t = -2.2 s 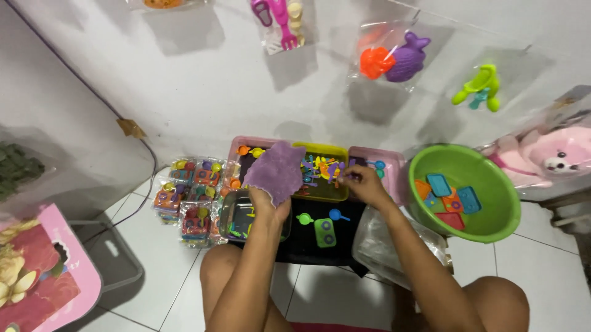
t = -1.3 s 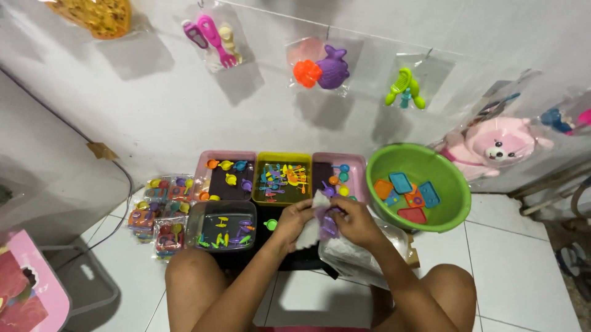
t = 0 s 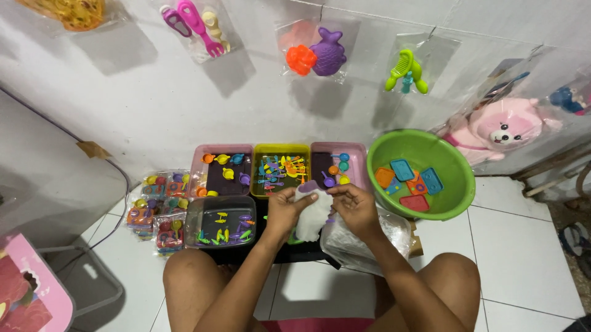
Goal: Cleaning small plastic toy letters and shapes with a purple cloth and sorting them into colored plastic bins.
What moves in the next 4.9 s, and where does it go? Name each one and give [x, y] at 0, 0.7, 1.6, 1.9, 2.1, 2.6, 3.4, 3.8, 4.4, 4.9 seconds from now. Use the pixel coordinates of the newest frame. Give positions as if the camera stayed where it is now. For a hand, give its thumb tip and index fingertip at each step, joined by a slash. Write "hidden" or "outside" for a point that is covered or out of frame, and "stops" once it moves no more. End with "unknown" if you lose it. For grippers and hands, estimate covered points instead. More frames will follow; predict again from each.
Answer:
purple and white cloth: [312, 210] [313, 211] [310, 207] [311, 207] [311, 206] [313, 209] [310, 206] [311, 205] [318, 206] [317, 196]

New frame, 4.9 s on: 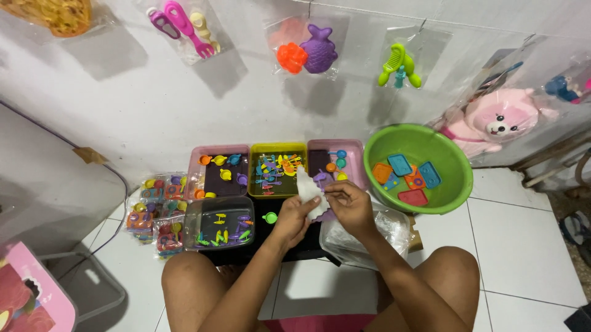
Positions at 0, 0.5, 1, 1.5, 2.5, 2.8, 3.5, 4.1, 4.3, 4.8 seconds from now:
purple and white cloth: [313, 194] [314, 196] [311, 194] [308, 198] [307, 197] [306, 197] [317, 205] [324, 226] [329, 252] [321, 275]
purple toy utensil set: [323, 186] [325, 185] [323, 189] [321, 190] [319, 184] [319, 182] [324, 204] [333, 226] [336, 254] [329, 278]
left hand: [316, 197]/[317, 193] [320, 204]/[315, 196] [315, 203]/[314, 193] [315, 196]/[311, 196] [281, 187]/[301, 182] [282, 186]/[308, 181] [306, 196]/[315, 194] [323, 209]/[322, 217] [326, 234]/[323, 237] [316, 262]/[314, 264]
right hand: [328, 197]/[325, 190] [329, 197]/[325, 189] [328, 199]/[325, 190] [321, 204]/[319, 196] [337, 192]/[337, 195] [319, 197]/[320, 202] [329, 191]/[333, 188] [335, 206]/[337, 202] [337, 229]/[340, 225] [330, 262]/[333, 257]

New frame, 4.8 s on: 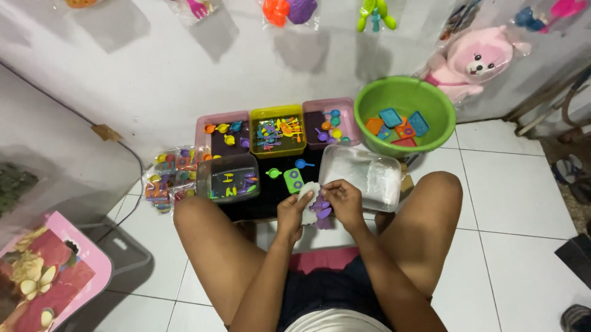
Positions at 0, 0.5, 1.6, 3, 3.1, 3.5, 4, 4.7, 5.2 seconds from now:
purple and white cloth: [316, 205] [317, 201] [314, 197] [314, 198] [312, 196] [307, 195] [303, 193] [309, 191] [308, 200]
purple toy utensil set: [323, 207] [326, 201] [322, 193] [323, 191] [321, 192] [318, 196] [316, 198] hidden hidden
right hand: [323, 193]/[326, 189] [329, 187]/[331, 184] [326, 189]/[331, 183] [324, 194]/[328, 186] [323, 195]/[326, 188] [322, 198]/[323, 191] [320, 201]/[321, 194] [312, 196]/[316, 185] [314, 193]/[317, 188]

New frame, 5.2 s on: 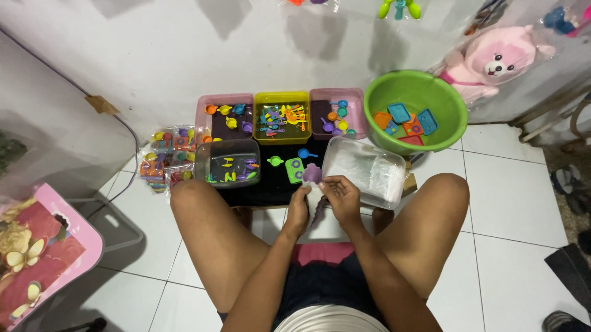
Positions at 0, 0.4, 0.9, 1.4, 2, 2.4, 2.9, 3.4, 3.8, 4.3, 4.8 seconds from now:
purple and white cloth: [313, 191] [308, 183] [299, 183] [298, 180] [305, 191] [308, 190] [238, 137] [187, 102] [182, 108] [173, 108] [197, 100]
purple toy utensil set: hidden [322, 177] [319, 185] [319, 186] [333, 190] [336, 190] [307, 176] [294, 158] stops
small blue toy pot: [239, 109] [239, 109] [239, 109] [239, 109] [239, 109] [239, 109] [239, 109] [239, 109] [239, 109] [239, 112] [259, 115]
left hand: [310, 187]/[317, 184] [300, 184]/[301, 178] [284, 184]/[292, 172] [291, 180]/[293, 172] [293, 178]/[293, 175] [285, 172]/[291, 168] [222, 134]/[224, 125] [160, 103]/[167, 91] [169, 116]/[171, 107] [162, 114]/[162, 106] [178, 104]/[188, 98]
right hand: [321, 185]/[324, 180] [336, 178]/[339, 176] [316, 182]/[319, 174] [314, 188]/[310, 189] [339, 178]/[331, 183] [340, 177]/[339, 179] [307, 172]/[307, 166] [293, 146]/[293, 140] [245, 120]/[245, 116] [237, 121]/[236, 116] [254, 114]/[253, 103]

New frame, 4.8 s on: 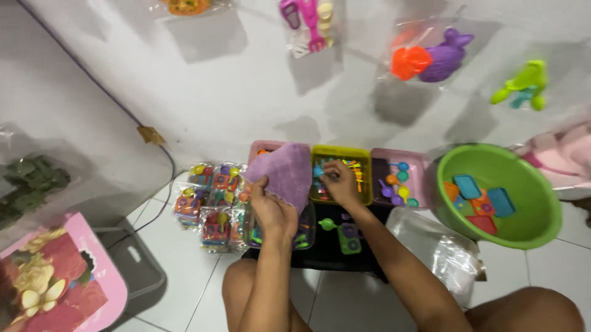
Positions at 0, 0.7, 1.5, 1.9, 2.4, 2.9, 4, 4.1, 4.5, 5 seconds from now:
purple and white cloth: [283, 173] [383, 236] [395, 278] [389, 274] [391, 291] [398, 289] [387, 278] [391, 282] [388, 280] [385, 275]
small blue toy pot: [319, 172] [397, 244] [396, 264] [394, 263] [390, 276] [390, 274] [387, 278] [388, 278] [390, 277] [387, 281]
left hand: [264, 178]/[270, 167] [353, 233]/[366, 238] [374, 270]/[392, 271] [376, 279]/[383, 275] [388, 277]/[387, 277] [393, 283]/[392, 290] [382, 277]/[380, 282] [388, 280]/[384, 288] [384, 276]/[384, 282] [385, 277]/[386, 280]
right hand: [323, 178]/[324, 167] [408, 268]/[414, 267] [414, 297]/[417, 291] [414, 296]/[416, 290] [405, 306]/[406, 304] [406, 306]/[408, 306] [402, 308]/[406, 308] [401, 308]/[405, 308] [406, 308]/[408, 308] [404, 303]/[404, 303]

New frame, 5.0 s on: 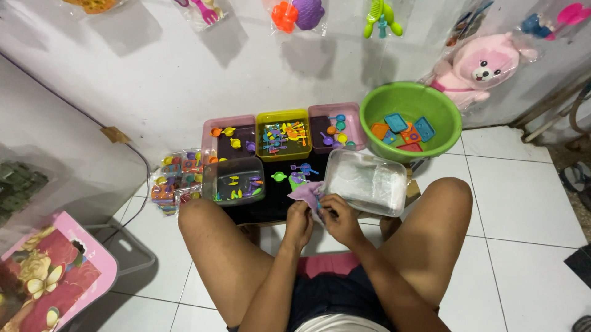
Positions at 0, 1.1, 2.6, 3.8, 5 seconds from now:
purple and white cloth: [309, 196] [312, 197] [316, 207] [318, 203] [323, 205]
small blue toy pot: [319, 206] [324, 204] [312, 196] [322, 196] hidden
left hand: [310, 198]/[311, 199] [313, 206]/[312, 198] [309, 198]/[304, 193] [317, 202]/[311, 196] [315, 199]/[323, 200]
right hand: [320, 209]/[319, 209] [334, 200]/[331, 200] [327, 202]/[322, 199] [329, 202]/[330, 201] [331, 203]/[330, 199]

